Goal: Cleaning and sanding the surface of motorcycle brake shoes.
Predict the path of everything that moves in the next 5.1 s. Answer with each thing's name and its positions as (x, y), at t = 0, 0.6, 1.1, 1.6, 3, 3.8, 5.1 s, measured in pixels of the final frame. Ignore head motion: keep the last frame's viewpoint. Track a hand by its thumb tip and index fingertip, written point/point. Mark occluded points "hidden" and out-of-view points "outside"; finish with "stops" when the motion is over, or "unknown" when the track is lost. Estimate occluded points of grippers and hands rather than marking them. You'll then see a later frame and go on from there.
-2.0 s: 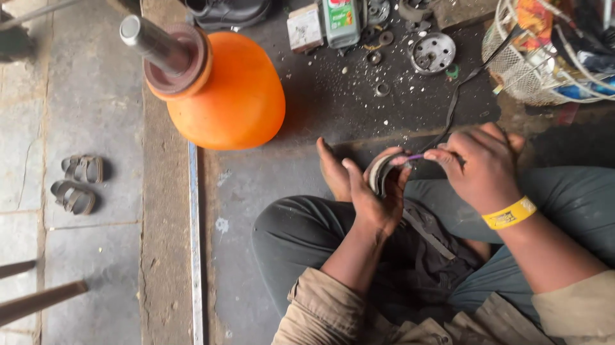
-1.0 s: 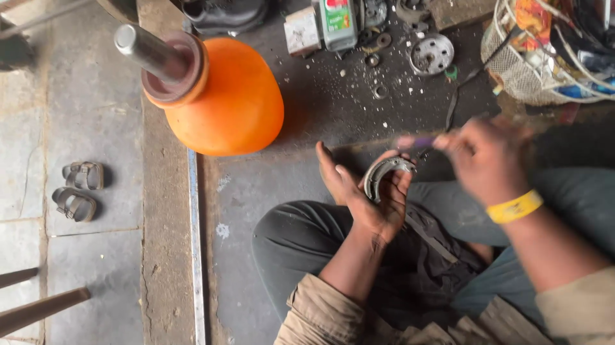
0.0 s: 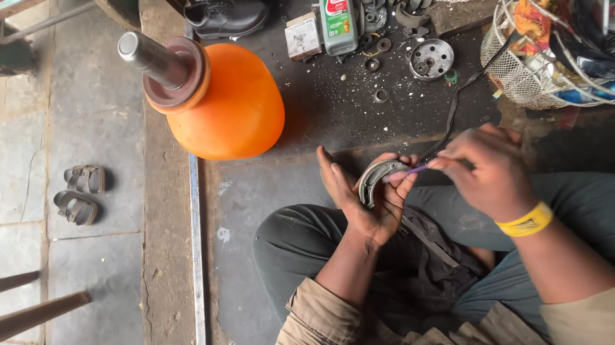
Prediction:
curved metal brake shoe: (376, 172) (390, 176) (399, 177) (407, 188) (379, 166) (364, 164) (391, 175)
purple toothbrush: (417, 170) (408, 178) (411, 182) (414, 186) (426, 151) (386, 197) (420, 169)
left hand: (325, 166)/(388, 148) (340, 164)/(413, 165) (347, 160)/(421, 169) (355, 158)/(435, 188) (328, 160)/(384, 142) (319, 164)/(352, 136) (339, 164)/(387, 148)
right hand: (438, 154)/(454, 156) (424, 168)/(438, 168) (423, 175)/(441, 172) (421, 181)/(434, 177) (431, 155)/(453, 160) (399, 190)/(405, 183) (431, 166)/(439, 156)

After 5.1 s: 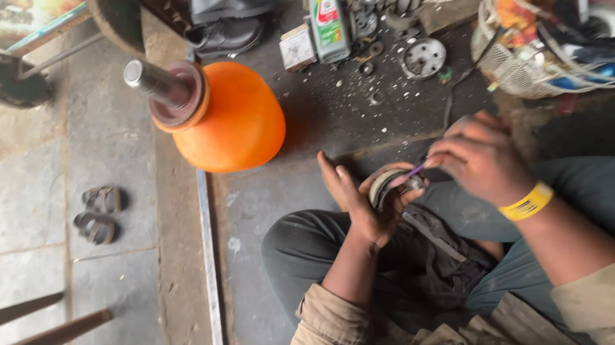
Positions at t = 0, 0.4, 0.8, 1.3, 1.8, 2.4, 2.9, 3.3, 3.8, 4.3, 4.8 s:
curved metal brake shoe: (388, 178) (395, 180) (382, 179) (378, 169) (374, 176) (373, 174) (373, 170) (372, 174) (381, 175) (399, 182) (413, 196)
purple toothbrush: (416, 171) (418, 179) (397, 193) (394, 180) (409, 165) (414, 160) (402, 174) (422, 165) (430, 165) (409, 186) (425, 190)
left hand: (336, 170)/(383, 152) (343, 163)/(416, 168) (330, 164)/(360, 141) (331, 173)/(323, 149) (325, 175)/(355, 154) (327, 175)/(337, 148) (318, 167)/(375, 152) (325, 170)/(375, 155) (332, 170)/(368, 156) (348, 166)/(419, 173) (358, 168)/(436, 185)
right hand: (426, 167)/(434, 157) (423, 176)/(449, 163) (411, 185)/(435, 173) (409, 169)/(437, 165) (418, 163)/(449, 161) (421, 162)/(454, 161) (415, 170)/(448, 166) (434, 166)/(470, 160) (443, 165)/(480, 157) (422, 178)/(455, 170) (438, 181)/(470, 167)

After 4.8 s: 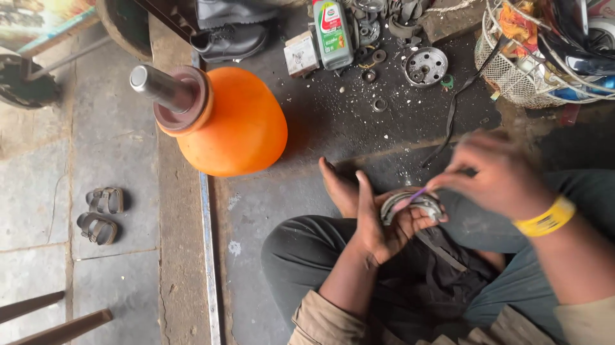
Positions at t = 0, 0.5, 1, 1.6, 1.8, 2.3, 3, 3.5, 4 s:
curved metal brake shoe: (408, 198) (404, 193) (384, 179) (374, 175) (376, 173) (382, 181) (382, 181) (386, 186) (383, 189)
purple toothbrush: (419, 194) (411, 201) (403, 181) (405, 169) (397, 181) (418, 173) (405, 181) (425, 176) (425, 190)
left hand: (354, 171)/(431, 188) (359, 169)/(429, 186) (338, 167)/(400, 167) (326, 174)/(329, 152) (333, 171)/(325, 154) (331, 175)/(380, 162) (339, 171)/(398, 164) (340, 178)/(386, 163) (349, 190)/(361, 153)
right hand: (432, 184)/(463, 171) (427, 192)/(458, 179) (418, 176)/(451, 170) (420, 168)/(446, 165) (414, 176)/(443, 172) (429, 172)/(459, 170) (422, 176)/(455, 171) (437, 173)/(472, 166) (400, 226)/(403, 160)

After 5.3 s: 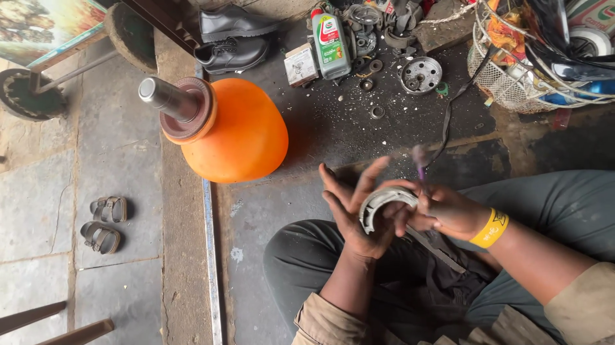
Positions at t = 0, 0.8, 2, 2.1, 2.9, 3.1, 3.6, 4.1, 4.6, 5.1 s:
curved metal brake shoe: (382, 196) (377, 187) (371, 182) (370, 181) (365, 185) (378, 191) (410, 203) (415, 206) (413, 204) (395, 194)
purple toothbrush: (422, 174) (400, 189) (403, 177) (411, 173) (433, 148) (409, 177) (415, 191) (408, 197) (405, 197) (444, 147)
left hand: (314, 195)/(359, 155) (338, 189)/(321, 160) (322, 176)/(365, 160) (321, 177)/(362, 160) (314, 184)/(365, 161) (318, 176)/(389, 165) (350, 176)/(420, 179) (359, 180)/(440, 192) (355, 179)/(435, 190) (339, 179)/(411, 180)
right hand: (427, 202)/(395, 204) (420, 182)/(425, 177) (422, 179)/(428, 174) (426, 175)/(434, 173) (450, 150)/(450, 150) (429, 170)/(430, 163) (431, 181)/(440, 176) (428, 184)/(438, 177) (425, 184)/(436, 177) (463, 142)/(482, 140)

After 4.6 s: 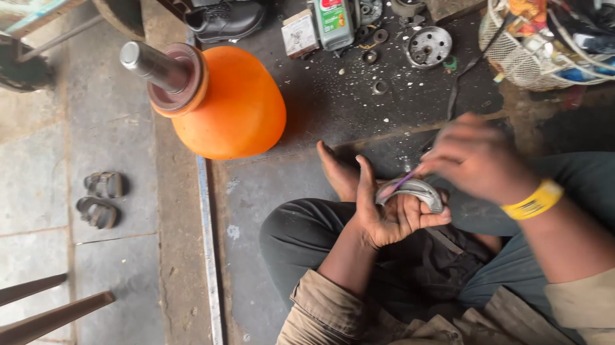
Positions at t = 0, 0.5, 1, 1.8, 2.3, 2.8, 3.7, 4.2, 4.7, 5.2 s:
curved metal brake shoe: (413, 186) (395, 175) (392, 174) (356, 165) (365, 165) (366, 165) (371, 160) (344, 156) (347, 162) (351, 163)
purple toothbrush: (406, 178) (450, 126) (408, 168) (373, 186) (390, 173) (397, 167) (395, 168) (368, 184) (373, 192) (375, 187)
left hand: (354, 158)/(438, 171) (337, 158)/(413, 161) (336, 158)/(392, 154) (318, 164)/(325, 140) (314, 170)/(322, 143) (324, 166)/(338, 139) (340, 171)/(338, 135) (308, 163)/(320, 134) (316, 164)/(320, 136) (314, 159)/(344, 134)
right hand: (427, 165)/(440, 158) (471, 121)/(491, 120) (424, 161)/(439, 156) (392, 186)/(409, 182) (411, 176)/(433, 175) (417, 160)/(438, 157) (411, 168)/(437, 168) (387, 188)/(396, 184) (388, 199)/(396, 198) (392, 192)/(401, 192)

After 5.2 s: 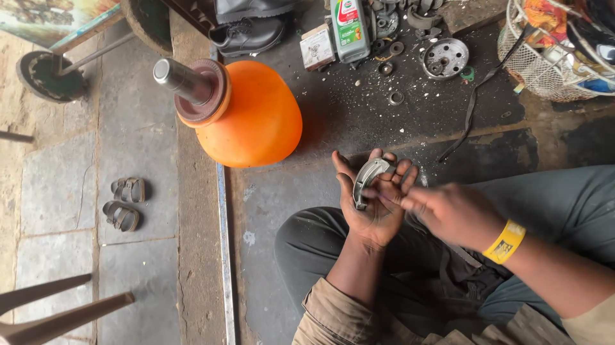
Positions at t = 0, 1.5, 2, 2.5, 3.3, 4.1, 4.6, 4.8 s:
curved metal brake shoe: (365, 174) (355, 169) (371, 166) (358, 168) (356, 176) (371, 174) (388, 181) (386, 180)
purple toothbrush: (389, 198) (390, 209) (386, 202) (398, 199) (407, 186) (429, 161) (429, 169) (423, 175)
left hand: (329, 171)/(359, 146) (328, 177)/(338, 149) (332, 167)/(354, 146) (334, 176)/(353, 152) (322, 187)/(334, 151) (324, 175)/(357, 148) (345, 176)/(342, 147) (328, 157)/(376, 148)
right hand: (406, 203)/(416, 204) (404, 215)/(409, 209) (399, 208)/(404, 204) (416, 206)/(426, 202) (419, 193)/(430, 195) (446, 160)/(446, 159) (442, 165)/(447, 163) (445, 167)/(447, 163)

